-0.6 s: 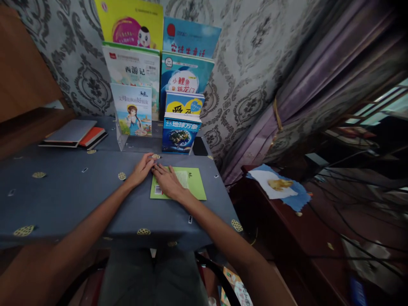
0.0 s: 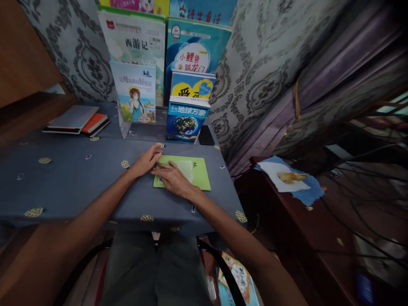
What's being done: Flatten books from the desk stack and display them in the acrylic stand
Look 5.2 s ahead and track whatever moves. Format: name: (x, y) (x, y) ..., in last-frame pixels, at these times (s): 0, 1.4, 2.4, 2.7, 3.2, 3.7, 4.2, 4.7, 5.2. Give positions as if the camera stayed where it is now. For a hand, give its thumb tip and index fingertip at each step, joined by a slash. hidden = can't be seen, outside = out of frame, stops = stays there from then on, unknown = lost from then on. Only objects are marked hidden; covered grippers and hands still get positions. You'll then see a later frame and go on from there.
green paperback with guitar-playing boy on the cover: (182, 173) (182, 173) (182, 186) (176, 205) (180, 202) (179, 166) (181, 172) stops
left hand: (160, 154)/(162, 147) (163, 159)/(164, 155) (173, 205)/(179, 182) (165, 228)/(181, 195) (165, 206)/(175, 199) (167, 147)/(165, 140) (162, 158)/(165, 151) (158, 158)/(164, 146) (157, 157)/(163, 145)
right hand: (162, 177)/(147, 174) (203, 177)/(196, 169) (206, 190)/(200, 182) (200, 235)/(200, 212) (204, 213)/(199, 202) (196, 158)/(193, 163) (190, 161)/(196, 171) (173, 161)/(169, 154) (165, 159)/(161, 150)

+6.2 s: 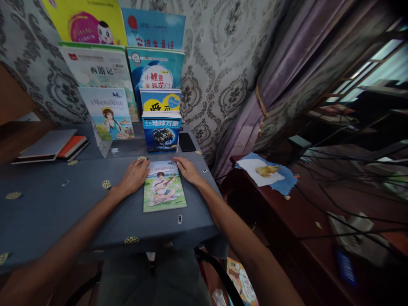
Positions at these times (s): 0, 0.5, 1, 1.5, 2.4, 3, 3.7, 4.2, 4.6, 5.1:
left hand: (148, 169)/(151, 165) (168, 173)/(175, 169) (174, 191)/(186, 189) (170, 213)/(190, 215) (140, 226)/(149, 207) (141, 215)/(149, 204) (146, 173)/(150, 165) (146, 171)/(149, 165) (147, 171)/(152, 163) (150, 170)/(153, 163)
right hand: (176, 162)/(171, 159) (177, 162)/(170, 159) (176, 161)/(170, 159) (176, 163)/(170, 160) (135, 241)/(143, 207) (146, 228)/(148, 209) (154, 172)/(149, 169) (159, 164)/(151, 162) (159, 172)/(150, 165) (164, 169)/(158, 164)

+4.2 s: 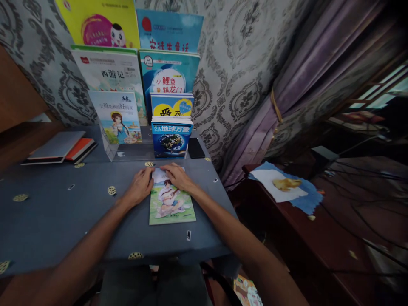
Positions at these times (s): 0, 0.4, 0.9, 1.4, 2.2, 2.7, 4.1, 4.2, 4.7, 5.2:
left hand: (152, 178)/(156, 172) (153, 177)/(159, 169) (157, 176)/(160, 169) (159, 176)/(168, 170) (176, 174)/(180, 169) (182, 179)/(186, 174) (185, 184)/(189, 180) (185, 185)/(189, 180) stops
right hand: (166, 171)/(158, 168) (166, 179)/(157, 171) (171, 176)/(165, 170) (176, 174)/(168, 170) (187, 168)/(179, 159) (186, 164)/(181, 156) (184, 164)/(181, 162) (184, 165)/(181, 163) (189, 167)/(182, 170) (188, 166)/(182, 171)

